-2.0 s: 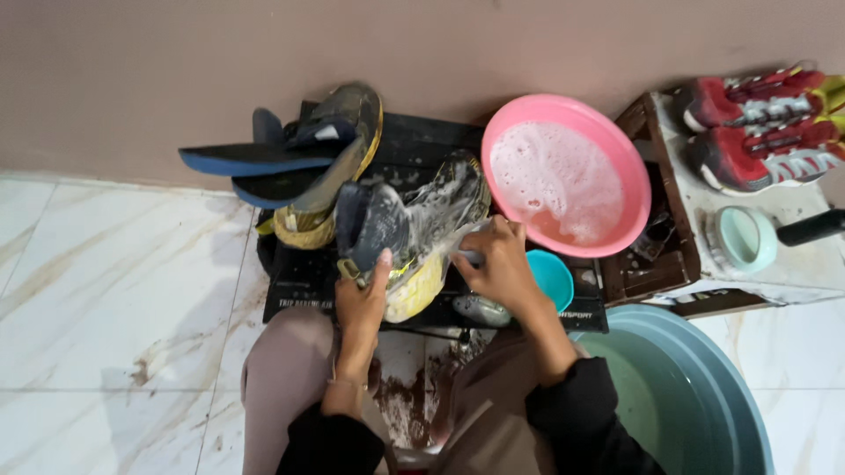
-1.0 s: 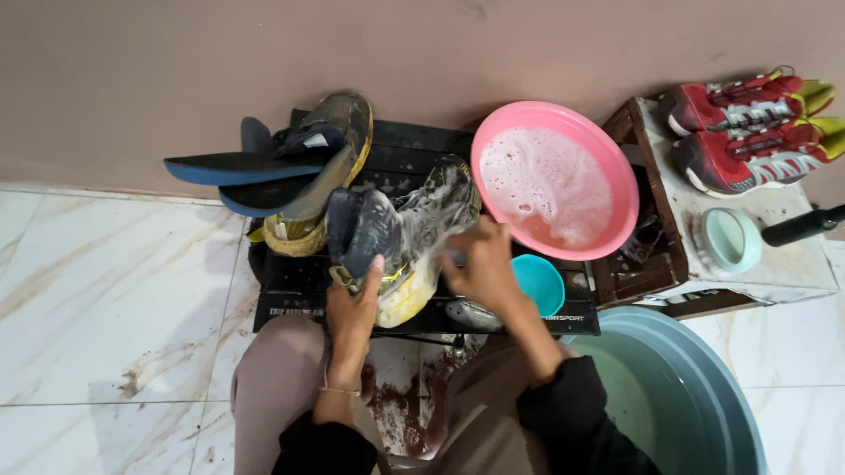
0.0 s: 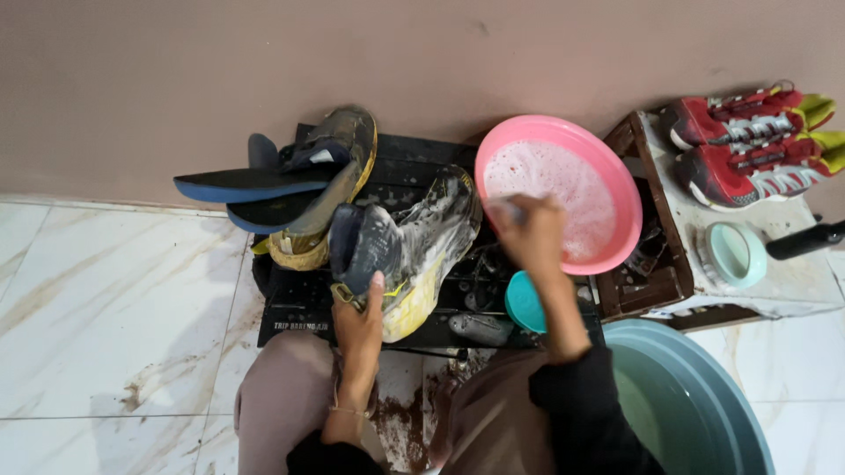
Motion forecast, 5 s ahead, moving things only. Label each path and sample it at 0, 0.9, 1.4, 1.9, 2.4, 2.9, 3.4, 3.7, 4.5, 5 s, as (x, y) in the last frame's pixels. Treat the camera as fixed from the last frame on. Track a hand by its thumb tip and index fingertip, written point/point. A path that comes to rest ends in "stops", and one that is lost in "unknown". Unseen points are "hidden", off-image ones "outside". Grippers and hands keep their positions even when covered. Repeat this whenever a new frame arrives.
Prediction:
black sneaker with yellow sole: (405, 256) (396, 285) (391, 279) stops
grey scrub brush with white bristles: (510, 211) (474, 273) (484, 259) (445, 292) (467, 267) (462, 255) (435, 291) (436, 295) (462, 290) (442, 304)
left hand: (388, 271)/(352, 277) (378, 289)/(350, 286) (376, 277)/(339, 301) (375, 277)/(323, 281) (375, 269)/(319, 277) (376, 277)/(316, 280) (364, 281)/(316, 291) (371, 277)/(321, 288) (377, 277)/(331, 291) (375, 274)/(328, 286)
right hand: (491, 210)/(499, 207) (470, 283)/(459, 290) (466, 270)/(476, 268) (424, 325)/(442, 327) (450, 293)/(457, 294) (446, 292)/(459, 291) (418, 342)/(425, 342) (411, 346)/(422, 347) (438, 317)/(453, 316) (420, 333)/(431, 331)

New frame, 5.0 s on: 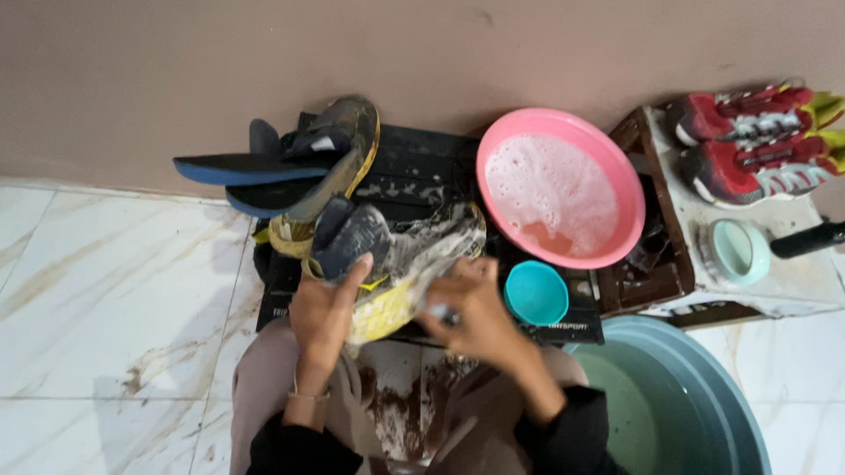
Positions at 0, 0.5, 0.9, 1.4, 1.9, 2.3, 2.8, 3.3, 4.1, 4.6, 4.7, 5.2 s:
black sneaker with yellow sole: (391, 264) (392, 262) (394, 261) (422, 272) (411, 285) (402, 274) (402, 273) (399, 258) (388, 276) (404, 265) (398, 277) (421, 266)
grey scrub brush with white bristles: (441, 290) (490, 232) (496, 234) (541, 224) (446, 236) (447, 239) (413, 260) (391, 265) (355, 302) (376, 276) (413, 261) (361, 295)
left hand: (374, 259)/(329, 272) (371, 254)/(333, 271) (379, 264)/(326, 242) (411, 354)/(428, 298) (399, 322)/(415, 298) (344, 298)/(332, 285) (401, 292)/(356, 266) (387, 288)/(360, 262) (302, 319)/(322, 326) (413, 310)/(354, 278) (414, 307)/(351, 276) (378, 287)/(384, 275)
right hand: (418, 319)/(429, 317) (470, 243)/(477, 241) (482, 237)/(491, 233) (524, 218)/(541, 223) (434, 246)/(438, 244) (433, 256)/(442, 259) (394, 291)/(401, 298) (358, 300)/(363, 311) (339, 290)/(365, 291) (342, 282)/(364, 283) (389, 260)/(405, 256) (338, 336)/(346, 336)

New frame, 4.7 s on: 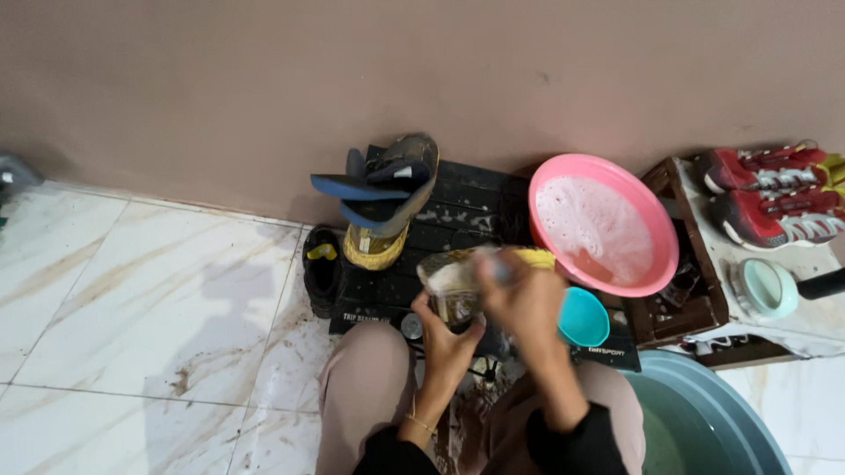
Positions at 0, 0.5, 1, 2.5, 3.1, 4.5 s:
grey scrub brush with white bristles: (496, 268) (464, 289) (484, 279) (481, 270) (486, 281) (492, 271)
left hand: (493, 309)/(429, 282) (448, 295)/(453, 284) (454, 307)/(449, 289) (477, 301)/(427, 278) (468, 299)/(433, 283) (475, 298)/(432, 276)
right hand: (476, 266)/(488, 264) (445, 322)/(449, 324) (461, 303)/(470, 316) (462, 271)/(475, 269) (471, 277)/(478, 276) (478, 270)/(486, 274)

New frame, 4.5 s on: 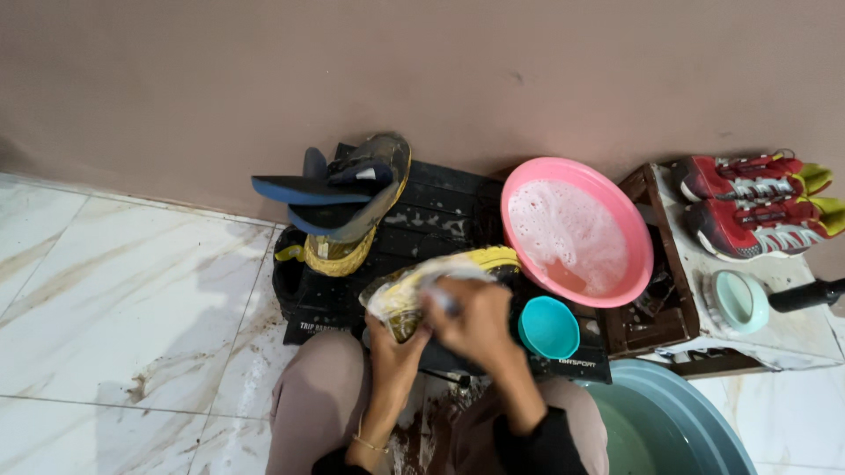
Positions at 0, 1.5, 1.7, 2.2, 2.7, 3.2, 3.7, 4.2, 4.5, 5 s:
black sneaker with yellow sole: (436, 297) (434, 295) (430, 295) (431, 294) (428, 291) (431, 295) (431, 296) (442, 280) (463, 279) (484, 281)
grey scrub brush with white bristles: (446, 288) (482, 269) (460, 284) (491, 272) (455, 289) (500, 259) (477, 266) (523, 298) (491, 327) (533, 335)
left hand: (430, 316)/(389, 290) (420, 311)/(377, 281) (422, 313)/(380, 286) (418, 312)/(375, 284) (417, 311)/(376, 287) (419, 315)/(376, 289) (423, 317)/(380, 289) (452, 311)/(389, 273) (485, 328)/(430, 281) (492, 328)/(487, 288)
right hand: (431, 287)/(441, 291) (456, 279)/(462, 285) (443, 294)/(447, 305) (464, 286)/(469, 294) (445, 298)/(439, 300) (477, 257)/(472, 263) (472, 269)/(463, 272) (516, 281)/(519, 305) (481, 325)/(479, 322) (517, 325)/(525, 327)

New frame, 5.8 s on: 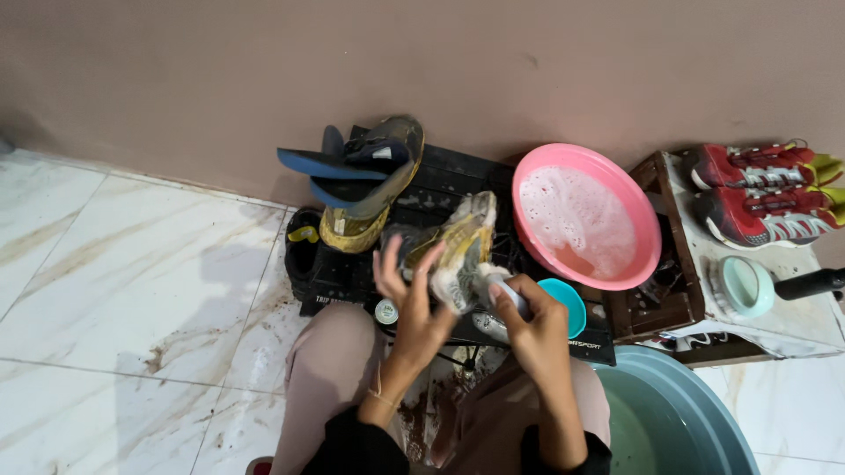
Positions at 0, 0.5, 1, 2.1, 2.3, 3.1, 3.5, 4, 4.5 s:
black sneaker with yellow sole: (446, 253) (451, 251) (454, 247) (461, 243) (457, 246) (456, 246) (458, 251) (452, 258) (452, 267)
grey scrub brush with white bristles: (502, 293) (488, 288) (510, 261) (494, 267) (512, 252) (517, 261) (526, 270) (514, 273) (576, 222)
left hand: (452, 304)/(442, 247) (490, 300)/(457, 248) (486, 292)/(462, 243) (492, 295)/(476, 249) (486, 299)/(478, 259) (482, 290)/(460, 245) (472, 296)/(461, 247) (450, 290)/(376, 255) (441, 278)/(408, 272)
right hand: (496, 291)/(497, 303) (461, 321)/(463, 324) (477, 287)/(479, 293) (472, 308)/(471, 314) (484, 282)/(491, 296) (490, 283)/(503, 294) (524, 262)/(525, 269) (494, 270)/(515, 280) (561, 220)/(569, 224)

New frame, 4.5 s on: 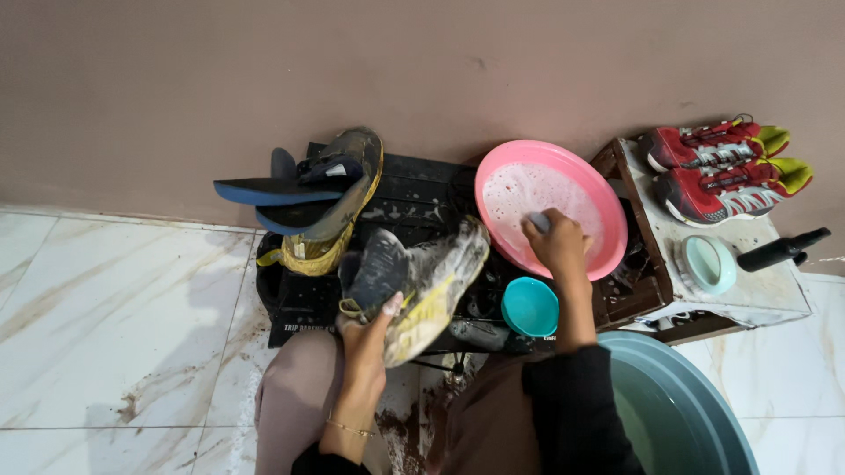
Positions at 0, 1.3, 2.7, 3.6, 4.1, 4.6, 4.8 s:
grey scrub brush with white bristles: (539, 224) (414, 298) (454, 272) (445, 262) (412, 289) (432, 274) (391, 311)
left hand: (403, 302)/(371, 297) (395, 311)/(365, 284) (384, 315)/(348, 297) (398, 288)/(340, 300) (360, 289)/(356, 278) (332, 288)/(360, 274) (344, 284)/(377, 278)
right hand: (523, 225)/(533, 227) (411, 305)/(406, 298) (416, 285)/(460, 267) (421, 279)/(427, 274) (391, 318)/(399, 321) (405, 293)/(413, 300) (380, 341)/(383, 343)

